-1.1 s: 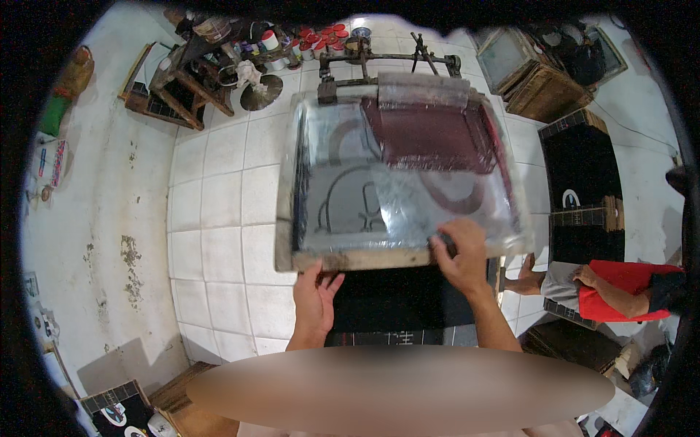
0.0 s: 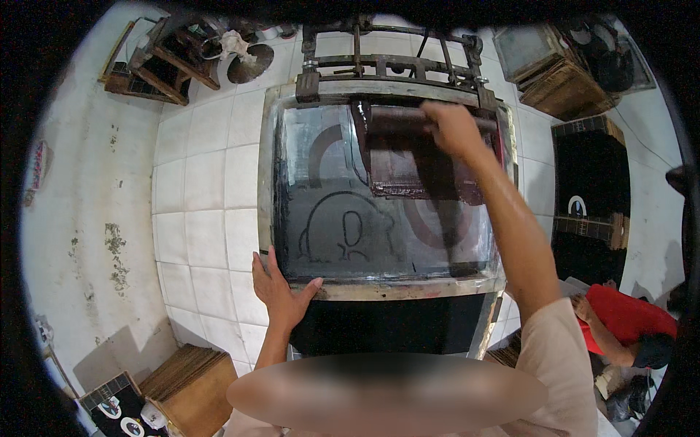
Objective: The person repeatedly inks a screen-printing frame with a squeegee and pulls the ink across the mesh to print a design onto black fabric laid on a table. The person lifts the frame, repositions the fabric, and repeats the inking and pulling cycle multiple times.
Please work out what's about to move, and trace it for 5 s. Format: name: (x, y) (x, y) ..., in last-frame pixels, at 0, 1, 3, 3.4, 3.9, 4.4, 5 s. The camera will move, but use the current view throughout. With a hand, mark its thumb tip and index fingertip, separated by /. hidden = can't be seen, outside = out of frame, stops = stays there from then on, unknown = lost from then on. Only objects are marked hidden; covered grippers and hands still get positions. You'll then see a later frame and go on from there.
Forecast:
wooden screen-printing frame: (385, 188) (386, 190) (511, 29) (486, 35) (486, 84) (360, 121) (291, 69)
ink-stained squeegee: (429, 120) (436, 190) hidden hidden hidden hidden hidden
board with black printed fabric: hidden hidden hidden (237, 231) (167, 303) (366, 256) (381, 247)
left hand: (318, 280)/(269, 248) (304, 300)/(286, 271) (291, 290)/(292, 285) (194, 273)/(197, 282) (120, 405)/(129, 410) (281, 350)/(274, 349) (298, 351)/(279, 341)
right hand: (431, 127)/(427, 117) (435, 181)/(428, 172) unknown

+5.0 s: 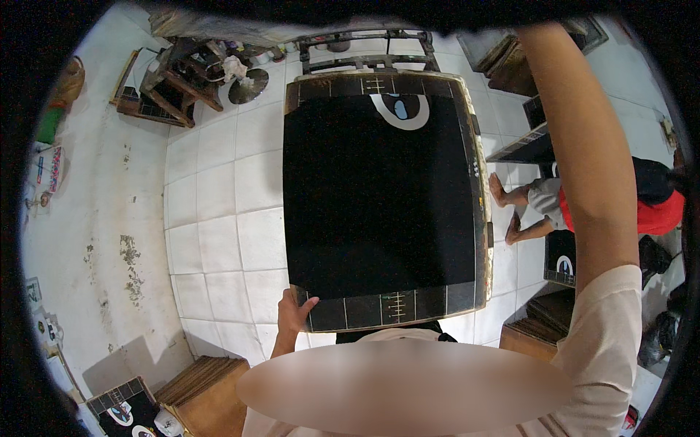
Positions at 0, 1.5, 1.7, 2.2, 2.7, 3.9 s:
wooden screen-printing frame: (317, 24) (374, 148) (373, 147) (374, 146) (373, 148) (358, 137)
ink-stained squeegee: hidden (396, 88) (403, 118) (394, 99) (400, 108) (382, 64)
board with black printed fabric: (383, 199) (392, 273) stops
left hand: (317, 300)/(297, 296) (333, 224)/(289, 197) (334, 225)/(290, 196) (336, 224)/(291, 197) (327, 238)/(299, 201) (313, 229)/(249, 182)
right hand: outside (402, 100)/(397, 93) (407, 126)/(403, 121) (400, 101)/(390, 94) (409, 117)/(402, 113) (422, 179)/(415, 156)

